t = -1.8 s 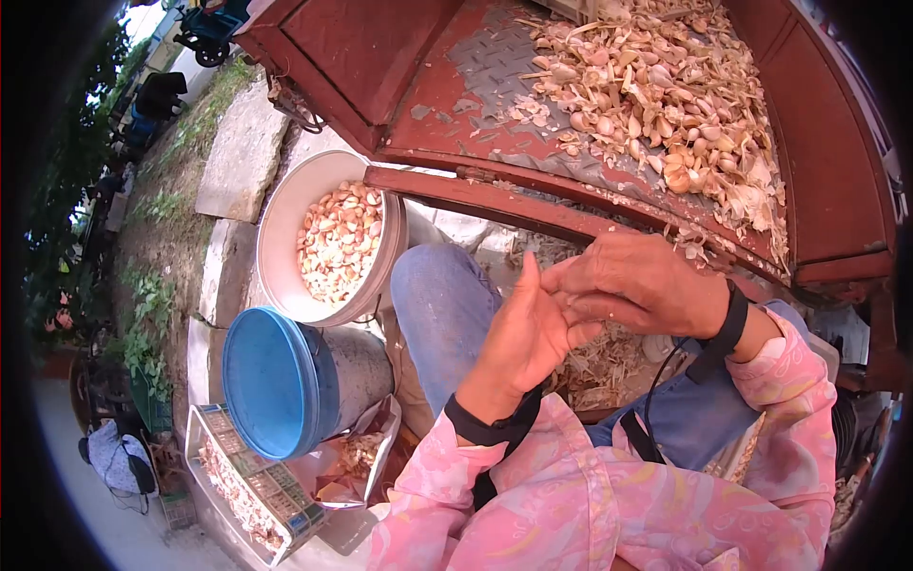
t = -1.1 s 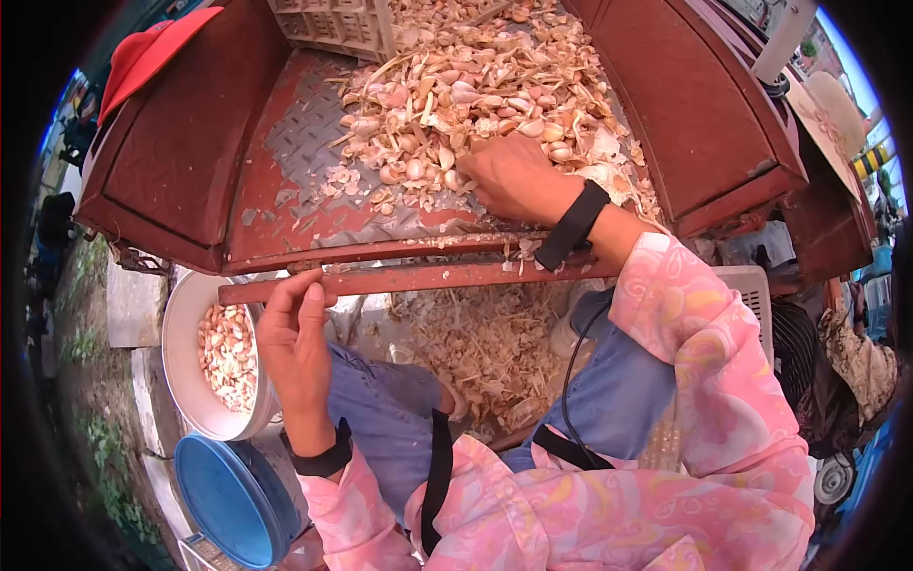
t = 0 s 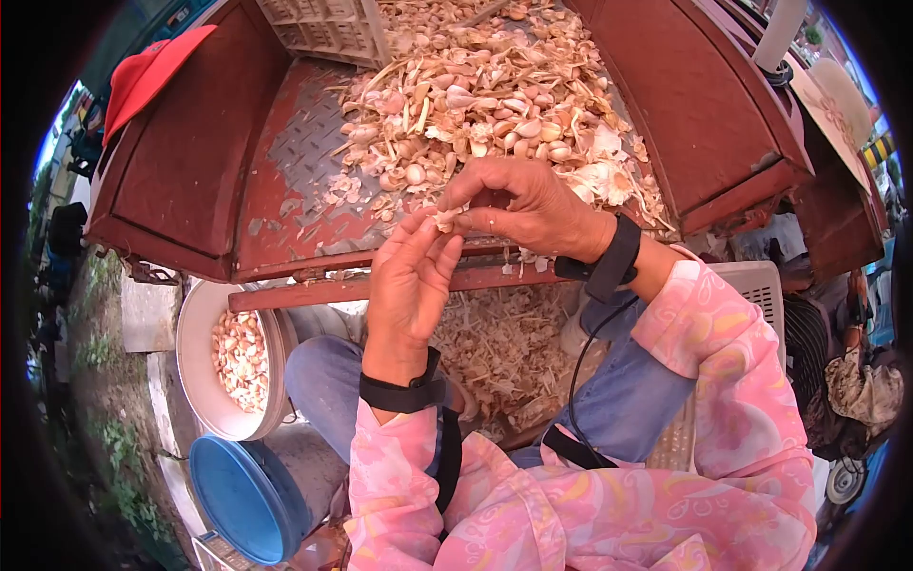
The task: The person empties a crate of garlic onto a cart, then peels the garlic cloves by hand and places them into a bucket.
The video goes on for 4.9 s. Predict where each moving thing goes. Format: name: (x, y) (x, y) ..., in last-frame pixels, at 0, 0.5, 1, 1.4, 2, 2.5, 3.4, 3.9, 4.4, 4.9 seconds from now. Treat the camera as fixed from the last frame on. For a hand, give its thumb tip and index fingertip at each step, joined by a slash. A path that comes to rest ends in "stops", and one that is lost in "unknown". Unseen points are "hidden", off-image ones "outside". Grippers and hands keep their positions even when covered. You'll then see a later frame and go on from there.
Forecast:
plump garlic clove: (415, 174) (415, 174) (419, 171) (423, 169) (458, 321) (432, 315) (400, 309) (425, 303) (445, 304) hidden
left hand: (419, 221)/(429, 208) (200, 309)/(209, 293) (429, 210)/(423, 183) (430, 204)/(429, 182) (425, 322)/(464, 273) outside (377, 316)/(385, 286) (413, 304)/(414, 284) (433, 309)/(433, 289) (220, 345)/(211, 332)
right hand: (462, 219)/(452, 211) (442, 178)/(430, 166) (460, 193)/(449, 181) (484, 173)/(474, 159) (465, 168)/(447, 157) (446, 187)/(433, 181) (446, 224)/(436, 211) (451, 304)/(450, 287) (468, 291)/(469, 283) (502, 284)/(497, 272)

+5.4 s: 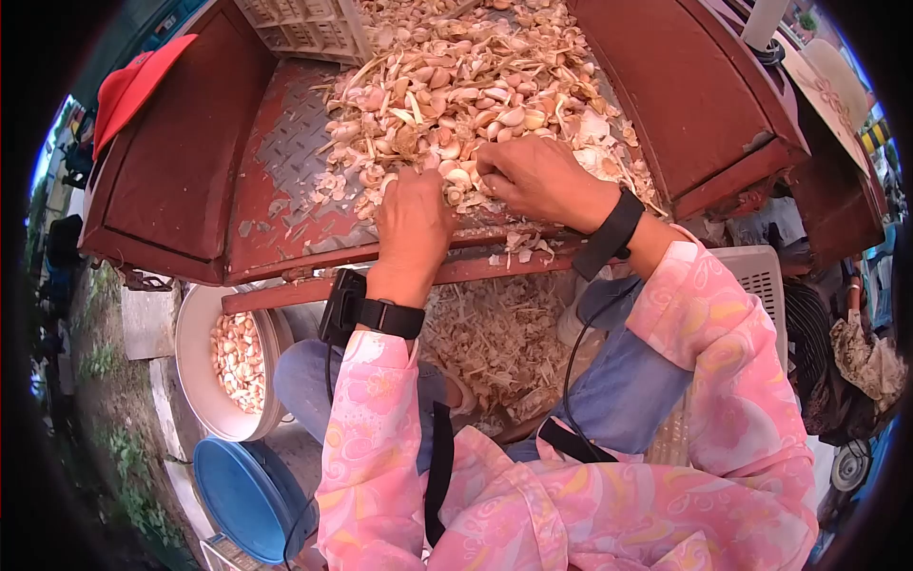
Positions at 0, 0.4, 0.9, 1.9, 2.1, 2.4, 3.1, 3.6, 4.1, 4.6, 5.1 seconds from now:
pale garlic clove: hidden (432, 227) (444, 276) hidden hidden hidden hidden hidden hidden hidden hidden
pale garlic clove: hidden hidden hidden hidden hidden (427, 212) hidden hidden (188, 355) hidden hidden
left hand: (437, 197)/(434, 179) (426, 230)/(438, 213) (441, 275)/(456, 261) (409, 213)/(399, 190) (440, 196)/(426, 176) (427, 212)/(433, 203) outside outside (187, 370)/(185, 344) (413, 194)/(422, 171) (417, 205)/(415, 192)
right hand: (494, 175)/(497, 167) (456, 237)/(465, 215) (458, 269)/(472, 256) (462, 186)/(443, 175) (467, 187)/(449, 175) (447, 212)/(448, 193) (466, 169)/(481, 162) (452, 182)/(441, 169) (457, 159)/(460, 158) (629, 563)/(597, 565) outside

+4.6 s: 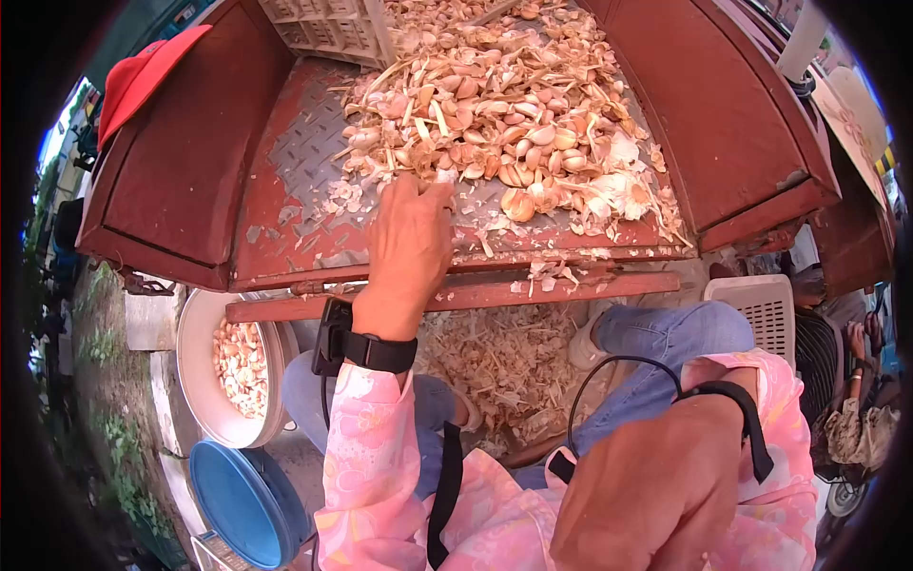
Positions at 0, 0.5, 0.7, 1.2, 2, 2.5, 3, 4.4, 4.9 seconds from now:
pink garlic clove: hidden hidden hidden (440, 245) (429, 332) hidden hidden (481, 284) (367, 298)
left hand: (435, 213)/(446, 189) (439, 224)/(437, 210) (433, 225)/(430, 207) (445, 245)/(440, 236) (425, 343)/(432, 313) outside unknown
right hand: outside outside outside (504, 231)/(505, 228) (468, 271)/(481, 261) (442, 204)/(435, 186) (282, 286)/(276, 244) (499, 276)/(510, 269) (525, 279)/(532, 270)

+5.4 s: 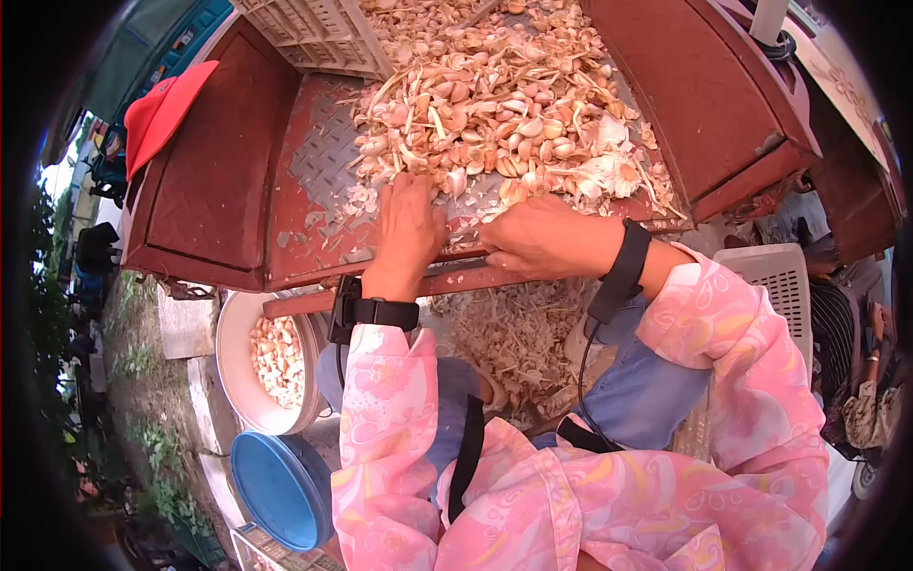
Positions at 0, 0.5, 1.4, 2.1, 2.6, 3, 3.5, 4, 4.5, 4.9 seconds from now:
pink garlic clove: (455, 181) (455, 181) hidden hidden (433, 228) (451, 248) (454, 251) (452, 257) (467, 255) (446, 289)
left hand: (435, 202)/(430, 180) (426, 211)/(441, 193) outside outside (372, 278)/(379, 257) (449, 261)/(444, 249) (457, 263)/(448, 249) (428, 266)/(438, 248) (469, 265)/(470, 268) (445, 293)/(439, 259)
right hand: (501, 255)/(510, 242) (478, 212)/(481, 204) (433, 200)/(433, 193) (436, 222)/(429, 206) (439, 241)/(417, 216) (456, 251)/(447, 232) (459, 236)/(451, 234) (454, 249)/(444, 232) (456, 246)/(451, 234) (461, 222)/(458, 229)

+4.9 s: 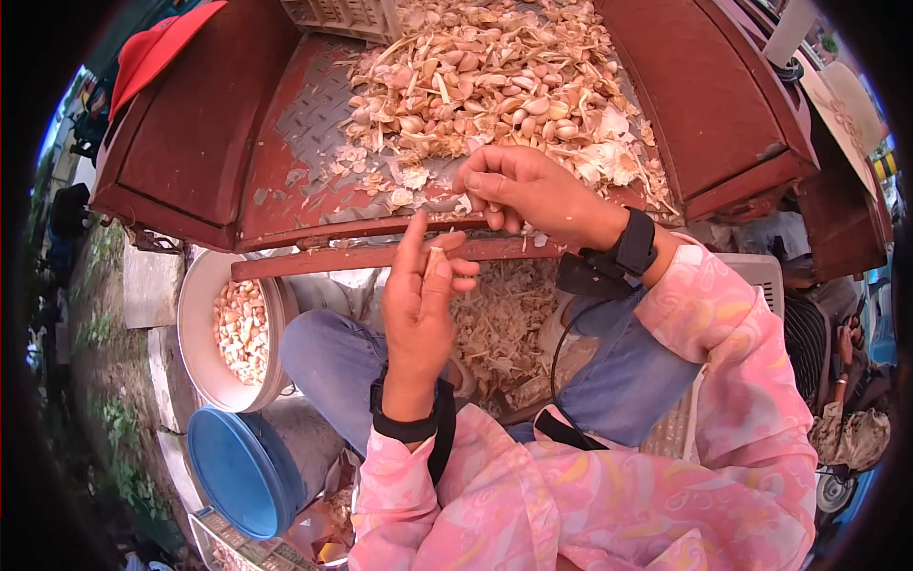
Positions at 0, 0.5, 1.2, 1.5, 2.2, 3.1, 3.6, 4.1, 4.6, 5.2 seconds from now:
white-skinned garlic clove: hidden hidden hidden hidden hidden hidden (437, 164) (432, 179) (433, 215) (419, 225)
left hand: (441, 256)/(435, 222) outside outside outside (224, 332)/(237, 328) (412, 205)/(408, 168) (432, 185)/(422, 166) (423, 199)/(421, 196) outside (260, 559)/(288, 549)
right hand: (468, 181)/(461, 191) (446, 261)/(454, 253) (466, 172)/(471, 164) (458, 179)/(465, 161) (440, 238)/(434, 224) (482, 141)/(467, 119) (446, 175)/(443, 158) (435, 197)/(442, 180) (446, 229)/(446, 204) (432, 239)/(432, 215)

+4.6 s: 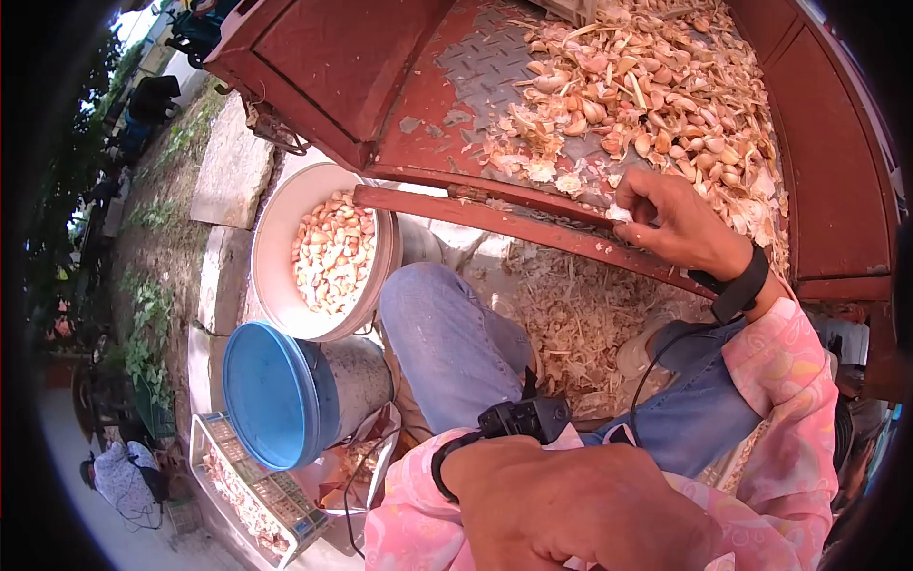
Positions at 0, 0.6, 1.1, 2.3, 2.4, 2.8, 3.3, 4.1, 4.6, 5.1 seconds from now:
white-skinned garlic clove: (619, 214) (610, 220) (575, 280) hidden hidden hidden hidden hidden hidden hidden
small garlic clove: hidden hidden hidden hidden hidden hidden hidden hidden (623, 232) (416, 228)
left hand: outside outside (551, 266)/(580, 247) outside outside outside outside (318, 238)/(303, 216) (616, 240)/(619, 220) (405, 237)/(414, 202)
right hand: (628, 233)/(636, 209) (619, 239)/(626, 215) (591, 292)/(585, 268) (593, 168)/(590, 154) (578, 160)/(563, 124) (582, 204)/(560, 174) (583, 139)/(574, 127) (616, 168)/(624, 163) (633, 216)/(637, 228) (672, 153)/(667, 145)

